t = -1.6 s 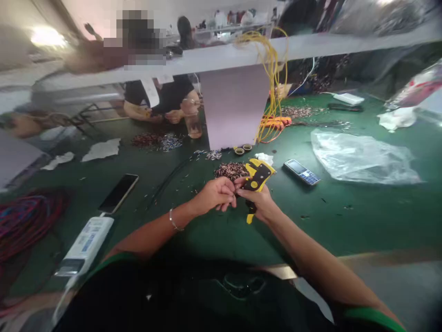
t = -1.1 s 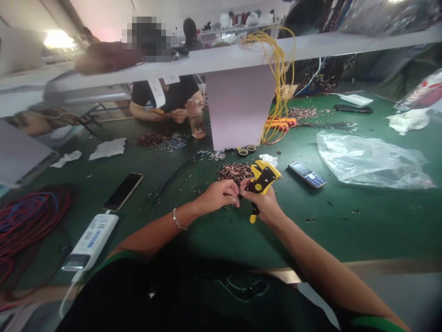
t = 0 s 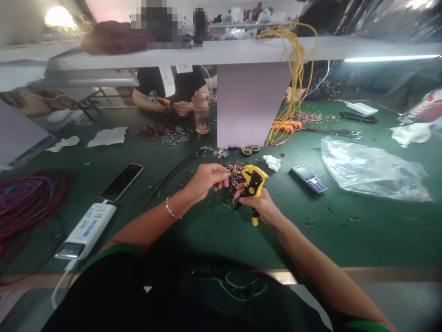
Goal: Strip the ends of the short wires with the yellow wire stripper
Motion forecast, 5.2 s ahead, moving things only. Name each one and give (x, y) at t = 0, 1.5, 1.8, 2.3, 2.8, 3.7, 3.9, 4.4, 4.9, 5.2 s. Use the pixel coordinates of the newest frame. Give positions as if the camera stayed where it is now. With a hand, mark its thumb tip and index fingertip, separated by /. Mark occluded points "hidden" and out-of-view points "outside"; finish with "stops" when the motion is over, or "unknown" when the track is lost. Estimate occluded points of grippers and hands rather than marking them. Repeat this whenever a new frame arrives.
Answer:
yellow and black wire stripper: (253, 184) (245, 179) (248, 176) (246, 179) (244, 180) (244, 181) (245, 180) (243, 180) (240, 180) (249, 175)
left hand: (231, 175)/(229, 177) (225, 177)/(224, 180) (225, 178)/(225, 180) (232, 185)/(231, 183) (230, 187)/(231, 186) (230, 185)/(231, 186) (230, 186)/(231, 187) (229, 183)/(230, 182) (231, 187)/(233, 185) (237, 191)/(238, 180)
right hand: (239, 200)/(238, 189) (239, 198)/(240, 189) (240, 198)/(240, 186) (240, 199)/(244, 196) (239, 201)/(242, 196) (240, 202)/(242, 199) (241, 200)/(244, 198) (239, 201)/(240, 195) (235, 199)/(234, 193) (241, 192)/(241, 185)

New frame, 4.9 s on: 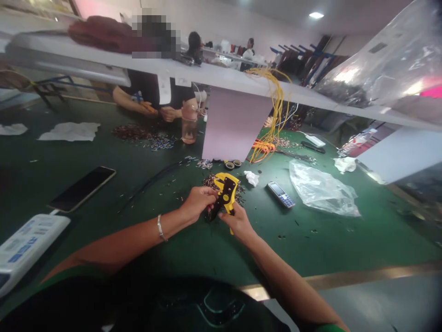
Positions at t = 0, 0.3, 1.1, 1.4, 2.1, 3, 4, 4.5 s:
yellow and black wire stripper: (225, 194) (234, 190) (223, 189) (216, 186) (216, 176) (221, 176) (226, 184) (230, 195)
short thin wire: (218, 195) hidden hidden hidden (234, 198) (239, 200) (242, 194) (238, 197)
left hand: (216, 200)/(218, 199) (222, 205)/(223, 194) (228, 230)/(232, 198) (216, 225)/(225, 202) (206, 217)/(228, 192) (207, 216)/(230, 188) (218, 223)/(232, 200) (222, 229)/(232, 207)
right hand: (220, 213)/(219, 206) (226, 206)/(226, 199) (224, 208)/(223, 188) (236, 204)/(231, 192) (235, 202)/(235, 196) (243, 199)/(242, 199) (244, 193)/(244, 195) (239, 197)/(239, 203)

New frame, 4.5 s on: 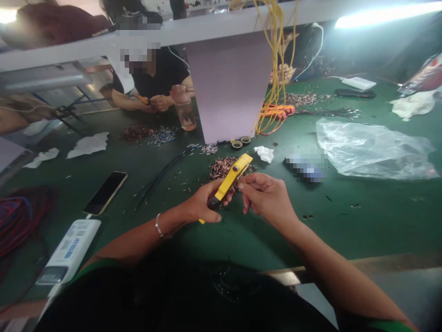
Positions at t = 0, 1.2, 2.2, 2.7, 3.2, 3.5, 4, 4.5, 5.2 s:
yellow and black wire stripper: (229, 182) (241, 194) (241, 191) (226, 181) (229, 183) (229, 183) (231, 183) (231, 181) (225, 178)
short thin wire: (237, 184) hidden hidden (240, 187) (241, 186) (239, 187) (239, 187) (244, 185) (251, 177)
left hand: (223, 221)/(233, 195) (219, 211)/(230, 191) (220, 202)/(227, 189) (219, 212)/(230, 201) (221, 215)/(234, 204) (224, 213)/(232, 204) (230, 208)/(228, 202) (227, 208)/(230, 199) (214, 207)/(232, 200)
right hand: (237, 184)/(240, 190) (254, 201)/(249, 205) (247, 200)/(245, 201) (243, 189)/(241, 187) (244, 192)/(238, 190) (242, 195)/(235, 195) (244, 191)/(236, 192) (243, 188)/(240, 189) (255, 178)/(254, 178)

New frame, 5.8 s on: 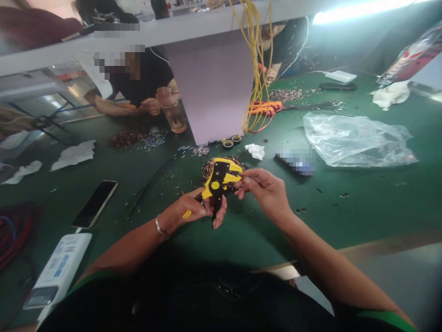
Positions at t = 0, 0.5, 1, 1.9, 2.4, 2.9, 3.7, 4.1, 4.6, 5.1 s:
yellow and black wire stripper: (216, 184) (217, 184) (214, 184) (219, 186) (220, 187) (213, 184) (206, 176) (204, 174) (211, 178) (216, 182)
short thin wire: (240, 177) (241, 178) (240, 177) (240, 175) (242, 175) (236, 175) (221, 199) (224, 191) (234, 182) (233, 184)
left hand: (206, 215)/(225, 208) (207, 215)/(222, 209) (209, 215)/(222, 209) (226, 215)/(226, 205) (228, 214)/(224, 208) (224, 214)/(223, 203) (221, 200)/(215, 190) (215, 200)/(214, 188) (213, 210)/(222, 190) (218, 216)/(225, 195)
right hand: (243, 179)/(243, 178) (243, 181)/(243, 180) (243, 180)/(243, 179) (242, 177)/(245, 177) (242, 178)/(244, 178) (242, 177)/(243, 178) (224, 203)/(223, 205) (229, 193)/(229, 194) (239, 184)/(235, 182) (235, 185)/(235, 185)

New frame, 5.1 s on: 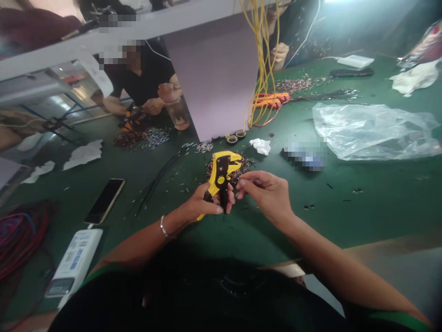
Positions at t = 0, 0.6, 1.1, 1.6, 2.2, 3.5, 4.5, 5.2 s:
yellow and black wire stripper: (220, 179) (223, 182) (222, 181) (224, 182) (225, 182) (216, 175) (220, 196) (221, 203)
short thin wire: (238, 180) (236, 181) (236, 181) (234, 183) (234, 184) (232, 179) (197, 146) hidden
left hand: (222, 213)/(230, 192) (229, 216)/(232, 196) (228, 214)/(231, 193) (228, 210)/(229, 198) (226, 209)/(227, 200) (225, 201)/(224, 189) (226, 213)/(231, 205) (229, 215)/(231, 210)
right hand: (240, 181)/(240, 182) (236, 182)/(240, 185) (238, 182)/(241, 182) (235, 184)/(239, 187) (234, 185)/(237, 188) (235, 181)/(238, 183) (201, 147)/(199, 150) (179, 166)/(181, 169)

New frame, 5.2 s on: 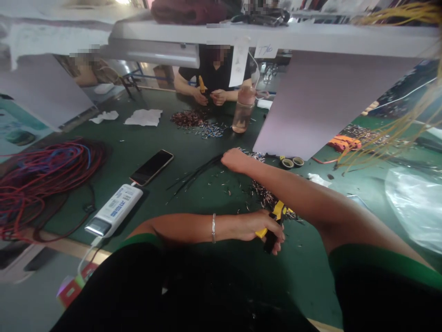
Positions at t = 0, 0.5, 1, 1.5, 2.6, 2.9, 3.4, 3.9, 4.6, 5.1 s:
yellow and black wire stripper: (274, 222) (276, 217) (275, 215) (273, 214) (272, 212) stops
left hand: (284, 240)/(282, 235) (284, 240)/(282, 235) (282, 238)/(281, 231) (282, 237)/(280, 230) (280, 236)/(278, 230) (280, 235)/(279, 230) (279, 236)/(278, 229) stops
right hand: (228, 162)/(226, 166) (245, 155)/(243, 154) (232, 154)/(229, 153) (232, 155)/(229, 157) (232, 158)/(230, 157) (232, 153)/(228, 155) (232, 158)/(228, 159) (231, 159)/(230, 159) (232, 160)/(231, 160) (237, 167)/(234, 168)

